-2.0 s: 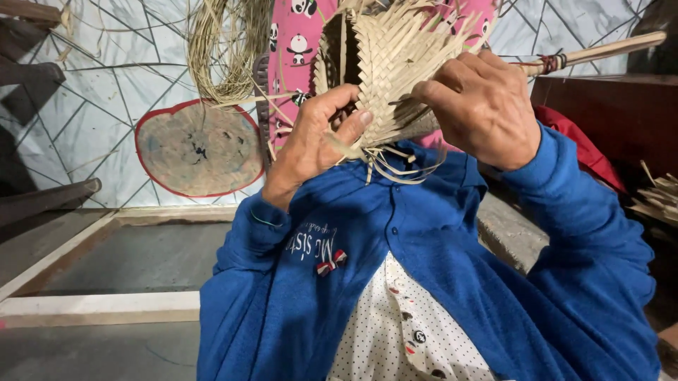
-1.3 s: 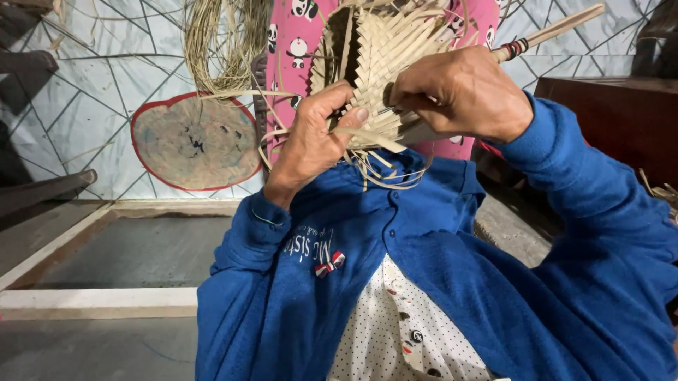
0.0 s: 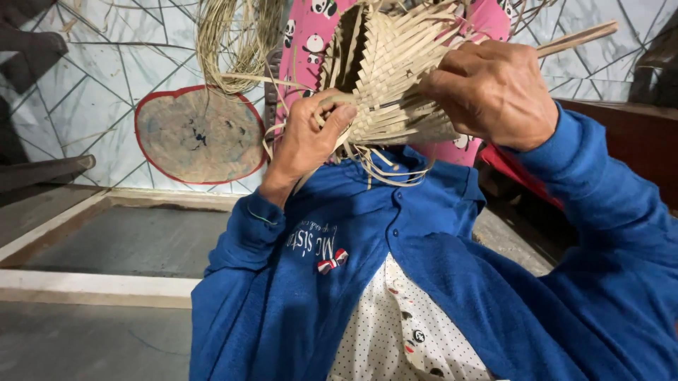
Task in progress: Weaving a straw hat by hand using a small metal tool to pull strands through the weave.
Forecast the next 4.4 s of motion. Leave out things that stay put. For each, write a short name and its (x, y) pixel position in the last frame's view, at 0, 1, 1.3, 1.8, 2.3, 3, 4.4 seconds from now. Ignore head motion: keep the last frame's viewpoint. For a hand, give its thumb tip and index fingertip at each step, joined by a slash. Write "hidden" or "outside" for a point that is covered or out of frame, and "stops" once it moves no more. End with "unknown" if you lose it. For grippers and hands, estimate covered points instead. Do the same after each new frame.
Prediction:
partly woven straw hat: (390, 72) (389, 74) (387, 75) (373, 80) (371, 72) (382, 64) (389, 79)
metal weaving tool with wooden handle: (540, 51) (520, 60) (507, 58) (497, 71) (496, 78) (506, 72) (507, 83)
left hand: (355, 106)/(361, 107) (347, 111)/(350, 122) (357, 110)/(352, 127) (289, 142)/(257, 118) (323, 155)/(327, 158) (354, 200)/(346, 168) (330, 135)/(335, 120)
right hand: (439, 75)/(433, 85) (440, 81)/(426, 94) (416, 91)/(406, 96) (393, 99)/(401, 97) (393, 98)/(402, 99) (409, 74)/(416, 75) (415, 76)/(417, 72)

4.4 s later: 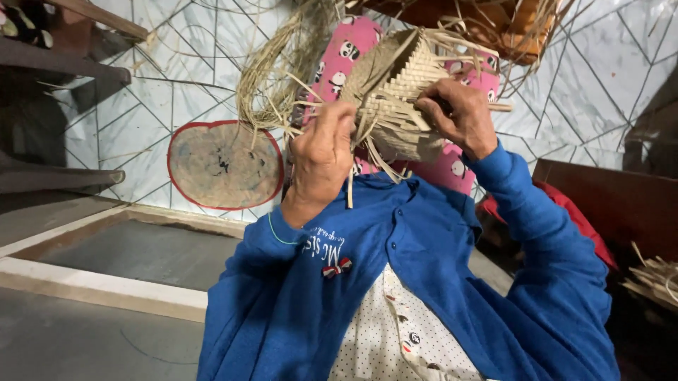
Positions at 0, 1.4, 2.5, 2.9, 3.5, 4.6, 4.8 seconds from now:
left hand: (350, 118)/(355, 107) (384, 101)/(378, 100) (389, 102)/(382, 98) (391, 104)/(386, 95) (391, 101)/(390, 93) (386, 98)/(384, 97) (386, 97)/(386, 99)
right hand: (419, 99)/(421, 97) (413, 100)/(421, 104) (416, 102)/(424, 107) stops

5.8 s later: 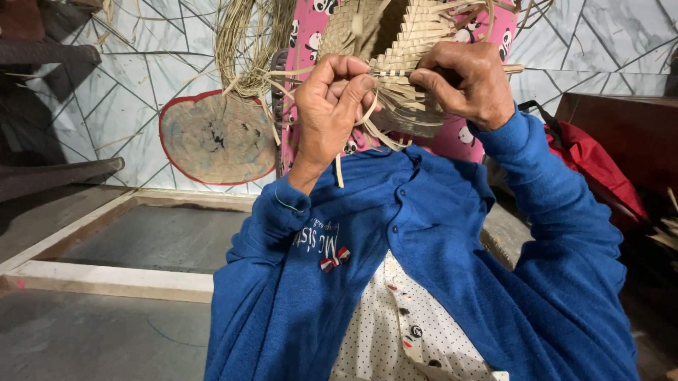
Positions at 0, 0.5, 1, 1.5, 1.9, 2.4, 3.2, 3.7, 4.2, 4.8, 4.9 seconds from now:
partly woven straw hat: (394, 51) (395, 50) (399, 51) (405, 53) (407, 55) (408, 58) (412, 62) (416, 63) (419, 62) (422, 65) (427, 65)
metal weaving tool with wooden handle: (507, 69) (510, 68) (513, 83) (518, 90) (517, 85) (522, 88) (532, 93) (545, 100) (563, 109) (570, 129) (575, 132)
left hand: (370, 78)/(363, 75) (375, 75)/(361, 65) (363, 75)/(366, 64) (372, 72)/(379, 56) (382, 75)/(371, 78) (383, 81)/(369, 86) (387, 66)/(359, 95) (396, 72)/(374, 101) (402, 100)/(384, 103) (415, 112)/(401, 99) (419, 111)/(408, 96)
right hand: (410, 71)/(420, 77) (411, 71)/(427, 81) (413, 73)/(419, 72) (436, 69)/(422, 70) (440, 75)/(421, 72) (438, 79)/(417, 76) (464, 84)/(422, 86) (483, 85)/(438, 91) (492, 93)/(455, 94) (510, 97)/(465, 94) (515, 99)/(468, 93)

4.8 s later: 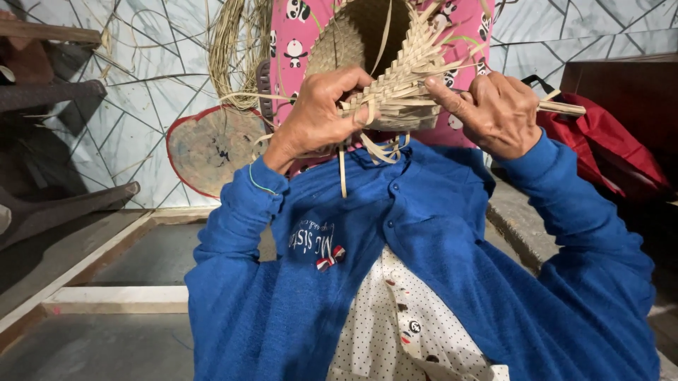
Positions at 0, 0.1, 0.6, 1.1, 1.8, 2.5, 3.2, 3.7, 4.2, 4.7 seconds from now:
partly woven straw hat: (383, 61) (388, 61) (392, 59) (403, 57) (392, 66) (398, 67) (397, 66) (398, 67) (395, 64) (387, 67)
metal weaving tool with wooden handle: (543, 106) (549, 108) (552, 114) (508, 97) (513, 98) (528, 91) (548, 90) (552, 92) (600, 108) (511, 112)
left hand: (378, 110)/(367, 98) (381, 109)/(373, 94) (382, 101)/(372, 97) (383, 98)/(369, 93) (397, 103)/(377, 97) (399, 104)/(376, 102) (397, 103)/(377, 97) (391, 92)/(375, 100) (356, 73)/(351, 95) (351, 92)/(348, 96)
right hand: (481, 80)/(432, 84) (486, 81)/(435, 83) (496, 83)/(456, 76) (518, 73)/(502, 62) (435, 70)/(442, 79) (448, 66)/(455, 78) (483, 51)/(483, 68) (483, 53)/(490, 66) (535, 72)/(510, 71) (416, 96)/(418, 97)

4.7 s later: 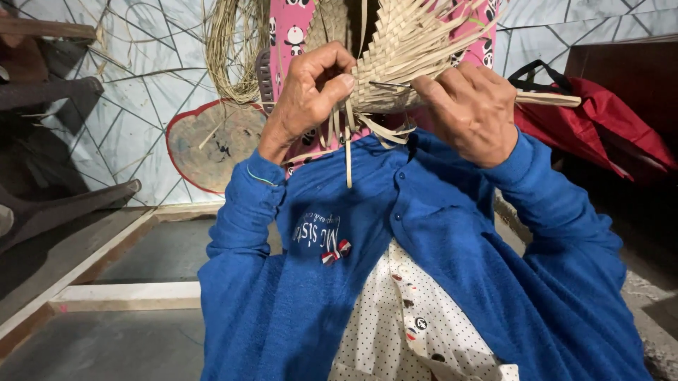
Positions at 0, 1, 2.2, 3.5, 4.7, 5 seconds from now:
left hand: (350, 79)/(348, 84) (350, 67)/(346, 78) (343, 75)/(341, 68) (341, 74)/(344, 68) (339, 71)/(334, 55) (342, 71)/(340, 50)
right hand: (420, 82)/(422, 83) (437, 80)/(409, 74) (430, 62)/(419, 65) (421, 62)/(420, 62) (423, 65)/(419, 59) (433, 59)/(425, 56)

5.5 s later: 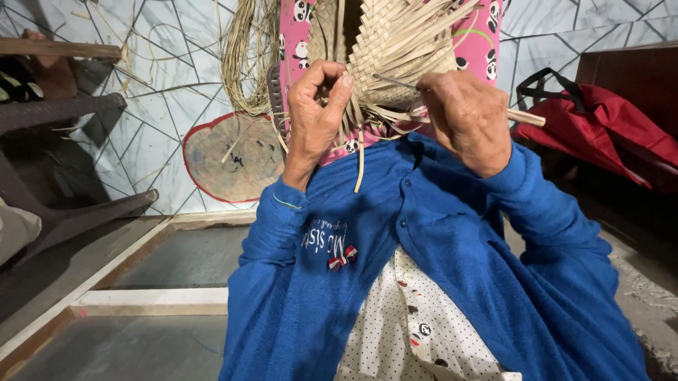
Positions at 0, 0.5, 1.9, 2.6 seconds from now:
metal weaving tool with wooden handle: (513, 114) (503, 125) (521, 80) (512, 84)
right hand: (426, 88)/(425, 83) (420, 97)/(421, 87) (424, 71)/(422, 74) (418, 75)/(410, 68)

